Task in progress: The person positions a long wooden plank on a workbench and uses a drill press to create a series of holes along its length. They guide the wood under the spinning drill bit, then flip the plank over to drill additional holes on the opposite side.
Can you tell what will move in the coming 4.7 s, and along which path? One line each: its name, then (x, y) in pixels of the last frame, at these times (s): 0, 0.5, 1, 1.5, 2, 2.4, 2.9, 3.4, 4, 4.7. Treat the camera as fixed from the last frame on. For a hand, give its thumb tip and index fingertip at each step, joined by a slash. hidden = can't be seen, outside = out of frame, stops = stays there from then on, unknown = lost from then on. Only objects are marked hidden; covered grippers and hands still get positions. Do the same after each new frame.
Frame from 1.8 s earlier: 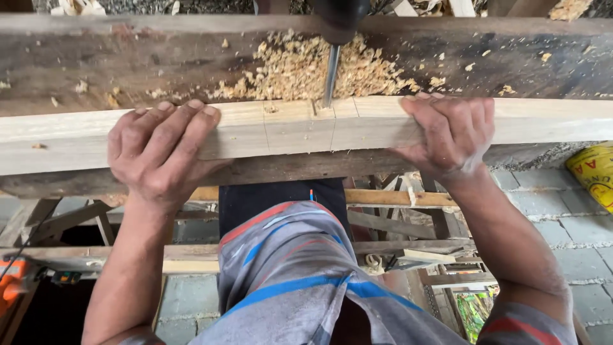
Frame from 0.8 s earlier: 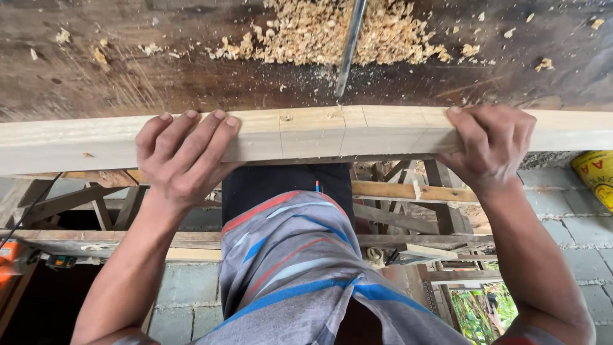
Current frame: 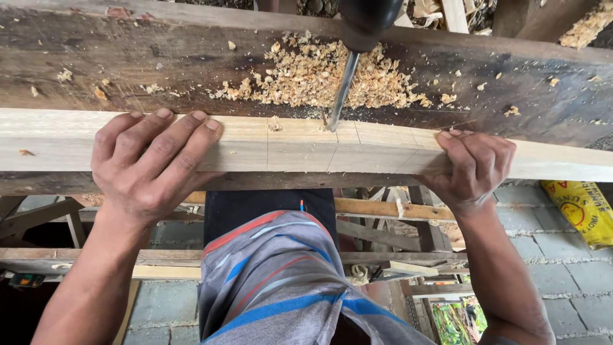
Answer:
long pale wooden plank: (328, 147) (330, 139) (331, 140) (332, 133) (332, 136) (339, 137) (331, 167) (326, 183) (348, 160) (357, 152)
left hand: (218, 146)/(215, 125) (205, 125)/(209, 109) (211, 119)/(211, 114) (209, 133)/(208, 112) (235, 156)/(221, 116) (240, 163)/(222, 112) (248, 196)/(235, 158) (250, 209)/(242, 175) (256, 182)/(253, 147) (261, 166)/(258, 137)
right hand: (417, 161)/(443, 138) (415, 160)/(446, 133) (429, 148)/(451, 128) (439, 149)/(461, 119) (434, 164)/(459, 122) (449, 138)/(464, 123) (420, 173)/(441, 151) (329, 189)/(332, 168) (367, 181)/(385, 152) (376, 175)/(397, 142)

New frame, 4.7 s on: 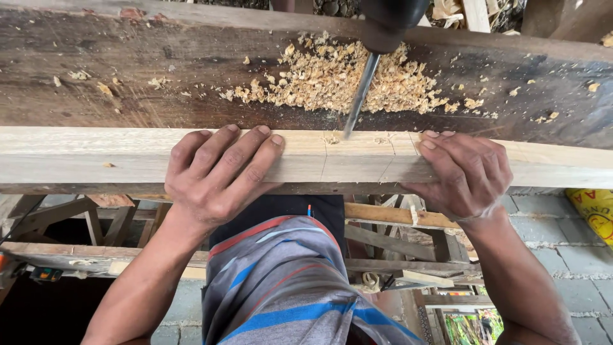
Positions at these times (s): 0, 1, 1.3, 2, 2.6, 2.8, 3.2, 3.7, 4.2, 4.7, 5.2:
long pale wooden plank: (381, 157) (395, 159) (395, 160) (398, 147) (401, 148) (397, 159) (384, 172) (399, 159) (400, 163) (408, 170) (408, 161)
left hand: (280, 170)/(277, 140) (286, 184)/(273, 142) (288, 188)/(275, 139) (287, 171)/(275, 124) (291, 172)/(274, 117) (293, 180)/(272, 130) (292, 197)/(273, 162) (295, 203)/(282, 141) (294, 205)/(281, 146) (310, 192)/(290, 142) (305, 187)/(291, 145)
right hand: (400, 182)/(424, 147) (414, 186)/(433, 140) (414, 183)/(435, 139) (414, 173)/(441, 129) (417, 173)/(447, 126) (415, 183)/(443, 133) (404, 189)/(425, 153) (418, 185)/(444, 133) (424, 191)/(446, 133) (429, 184)/(458, 131) (428, 183)/(454, 132)

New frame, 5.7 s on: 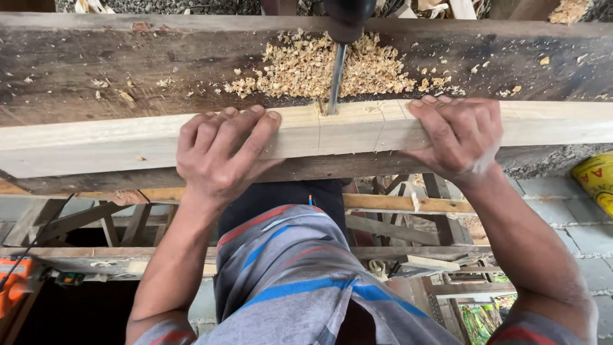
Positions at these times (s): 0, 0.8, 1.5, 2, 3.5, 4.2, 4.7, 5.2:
long pale wooden plank: (374, 127) (375, 129) (385, 121) (387, 114) (384, 118) (389, 117) (372, 137) (351, 163)
left hand: (286, 155)/(274, 114) (275, 129)/(271, 107) (297, 150)/(282, 99) (276, 116)/(279, 99) (293, 144)/(281, 98) (299, 145)/(282, 98) (290, 163)/(274, 125) (315, 177)/(337, 163)
right hand: (400, 149)/(418, 102) (399, 135)/(422, 95) (412, 140)/(433, 92) (407, 141)/(431, 88) (409, 139)/(430, 85) (410, 133)/(432, 85) (394, 151)/(411, 111) (397, 167)/(414, 136)

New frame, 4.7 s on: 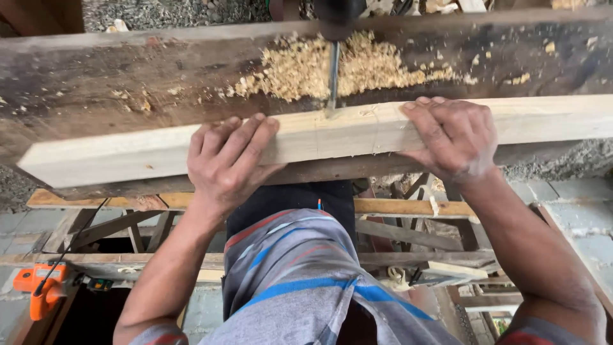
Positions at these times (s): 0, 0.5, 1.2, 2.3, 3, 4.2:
long pale wooden plank: (370, 130) (353, 159) (347, 133) (349, 124) (349, 115) (360, 111)
left hand: (289, 158)/(271, 122) (318, 174)/(337, 158) (251, 147)/(256, 125) (257, 144)/(252, 110) (258, 135)/(245, 96) (278, 142)/(262, 98)
right hand: (395, 145)/(410, 103) (401, 161)/(416, 130) (407, 155)/(429, 108) (410, 144)/(433, 99) (412, 138)/(437, 88) (420, 138)/(445, 87)

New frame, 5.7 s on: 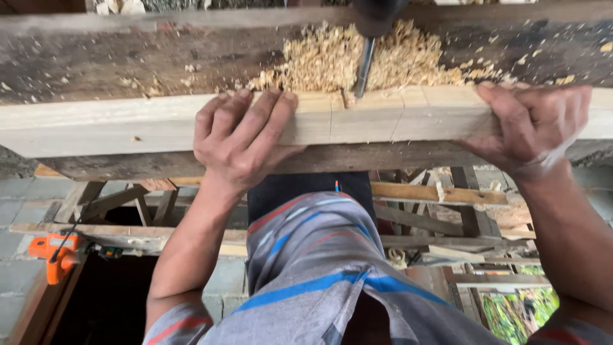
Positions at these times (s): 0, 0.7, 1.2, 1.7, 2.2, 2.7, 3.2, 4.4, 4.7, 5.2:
long pale wooden plank: (391, 116) (407, 120) (397, 122) (402, 118) (400, 113) (393, 118) (401, 108) (397, 119) (396, 109) (400, 101)
left hand: (307, 146)/(289, 96) (330, 147)/(310, 103) (321, 155)/(303, 115) (318, 147)/(298, 99) (316, 141)/(297, 99) (316, 148)/(296, 111) (316, 140)/(297, 94) (311, 145)/(293, 97) (313, 139)/(295, 93) (314, 134)/(298, 85)
right hand: (454, 140)/(490, 88) (470, 140)/(501, 86) (458, 134)/(491, 92) (462, 137)/(496, 86) (461, 137)/(494, 85) (455, 139)/(483, 92) (458, 133)/(493, 82) (459, 136)/(493, 84) (461, 130)/(495, 78) (463, 129)/(498, 80)

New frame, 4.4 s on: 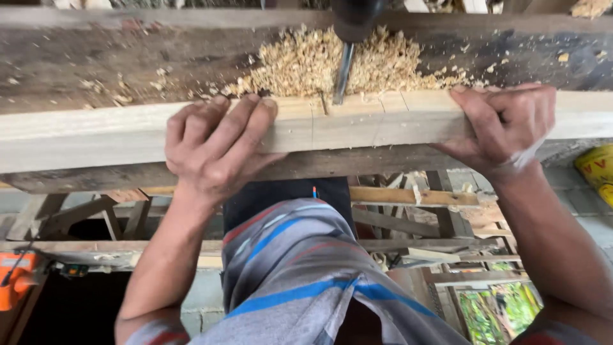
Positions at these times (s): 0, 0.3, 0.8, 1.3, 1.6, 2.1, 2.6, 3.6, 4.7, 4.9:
long pale wooden plank: (375, 120) (374, 110) (378, 101) (383, 109) (387, 103) (372, 101) (384, 100) (375, 102) (371, 100) (367, 109)
left hand: (289, 148)/(269, 98) (291, 142)/(271, 94) (293, 137)/(274, 85) (304, 131)/(285, 84) (297, 129)/(283, 81) (286, 133)/(265, 84) (290, 131)/(273, 83) (281, 136)/(258, 83) (302, 138)/(278, 84) (283, 143)/(258, 87)
right hand: (435, 136)/(466, 85) (437, 130)/(467, 79) (438, 129)/(470, 81) (449, 130)/(475, 79) (442, 127)/(474, 75) (432, 130)/(460, 74) (436, 126)/(465, 84) (425, 129)/(462, 82) (446, 129)/(491, 92) (428, 130)/(469, 95)

